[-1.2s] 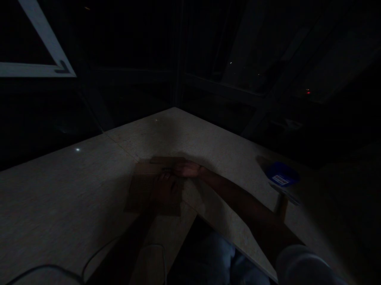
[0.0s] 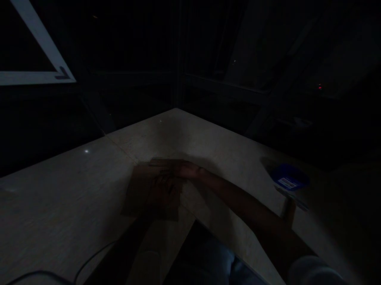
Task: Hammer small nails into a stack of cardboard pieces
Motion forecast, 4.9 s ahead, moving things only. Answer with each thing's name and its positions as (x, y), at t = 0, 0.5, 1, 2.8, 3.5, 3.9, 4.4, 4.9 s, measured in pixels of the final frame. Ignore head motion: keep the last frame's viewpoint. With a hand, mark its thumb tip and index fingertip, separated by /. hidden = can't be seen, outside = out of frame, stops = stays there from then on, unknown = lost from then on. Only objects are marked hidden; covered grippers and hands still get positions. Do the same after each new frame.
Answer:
small dark nail: hidden (174, 164) (189, 164) (191, 167) (191, 167) (191, 167) hidden hidden
small dark nail: hidden hidden hidden hidden hidden hidden (162, 165) (193, 160)
right hand: (175, 172)/(172, 176) (179, 168)/(174, 169) (185, 159)/(187, 161) unknown

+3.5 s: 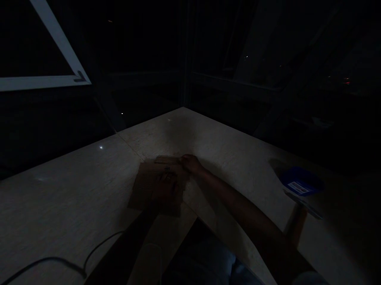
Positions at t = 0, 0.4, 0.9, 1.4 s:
small dark nail: hidden hidden (167, 163) (197, 159)
right hand: (180, 159)/(179, 162) (162, 170)/(162, 172) (168, 164)/(163, 164) (194, 155)/(196, 157)

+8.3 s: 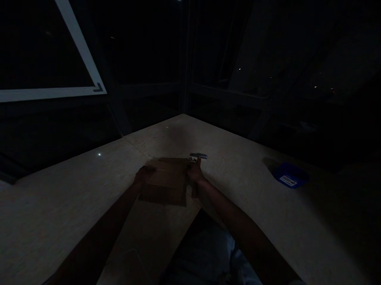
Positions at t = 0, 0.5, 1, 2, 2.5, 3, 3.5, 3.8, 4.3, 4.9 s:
stack of brown cardboard pieces: (165, 180) (163, 182) (156, 187) (262, 199) (267, 204) (277, 195) (267, 198) (269, 197) (266, 200) (268, 202)
single brown cardboard sheet: hidden hidden hidden hidden hidden (277, 196) (268, 199) (269, 200) (266, 202) (268, 205)
right hand: (182, 164)/(183, 167) (183, 172)/(183, 171) (185, 171)/(184, 172) (299, 201)/(292, 195) (309, 213)/(301, 201) (314, 212)/(323, 201) (297, 214)/(301, 203) (297, 208)/(294, 200) (287, 205)/(285, 200) (294, 206)/(291, 202)

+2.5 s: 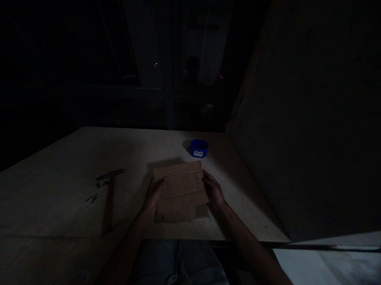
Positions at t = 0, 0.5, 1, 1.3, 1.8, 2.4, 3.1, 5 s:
stack of brown cardboard pieces: (180, 191) (177, 181) (177, 186) (178, 184) (181, 186) (181, 187) (181, 185) (174, 184)
single brown cardboard sheet: hidden (179, 182) (178, 187) (179, 187) (182, 188) (183, 190) (184, 190) (208, 188)
left hand: (166, 177)/(163, 175) (165, 178)/(156, 167) (169, 185)/(160, 175) (170, 181)/(161, 172) (171, 180)/(167, 175) (170, 182)/(166, 177) (163, 180)/(161, 181) (164, 179)/(161, 182)
right hand: (205, 179)/(201, 171) (203, 179)/(207, 165) (198, 185)/(201, 173) (197, 181)/(197, 173) (195, 180)/(196, 175) (197, 179)/(198, 175) (202, 182)/(201, 180) (221, 188)/(219, 184)

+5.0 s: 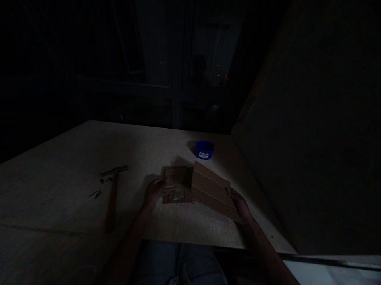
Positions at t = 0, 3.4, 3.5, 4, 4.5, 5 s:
stack of brown cardboard pieces: (180, 185) (180, 194) (180, 194) (180, 194) (180, 194) (183, 190)
hammer with wooden handle: (113, 196) (103, 195) (112, 191) (179, 206) (224, 213) (226, 205)
left hand: (169, 179)/(165, 182) (101, 206)/(109, 209) (89, 209)/(100, 209) (95, 198)/(98, 194) (91, 199)/(94, 200) (166, 175)/(167, 176)
right hand: (228, 193)/(225, 188) (95, 182)/(95, 188) (100, 180)/(105, 187) (164, 205)/(173, 207) (214, 205)/(218, 212) (219, 193)/(218, 199)

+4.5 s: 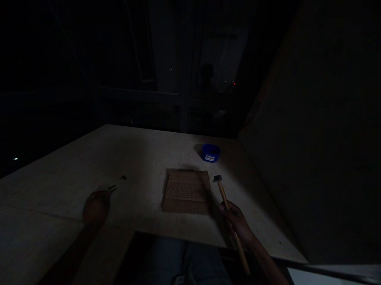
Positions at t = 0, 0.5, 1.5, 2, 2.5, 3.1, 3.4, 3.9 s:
hammer with wooden handle: (229, 215) (232, 206) (230, 205) (229, 203) (233, 204) stops
small dark nail: hidden (174, 176) (194, 175) (196, 174) (194, 172) stops
left hand: (107, 193)/(109, 196) (174, 175)/(175, 176) (194, 173)/(193, 177) (195, 173)/(196, 176) (193, 171)/(194, 175) (191, 169)/(192, 173) stops
right hand: (219, 205)/(223, 213) (224, 194)/(223, 201) (224, 195)/(222, 199) (223, 194)/(222, 198) (228, 197)/(226, 196) (228, 197)/(225, 196) (227, 198)/(223, 197) (224, 202)/(221, 200)

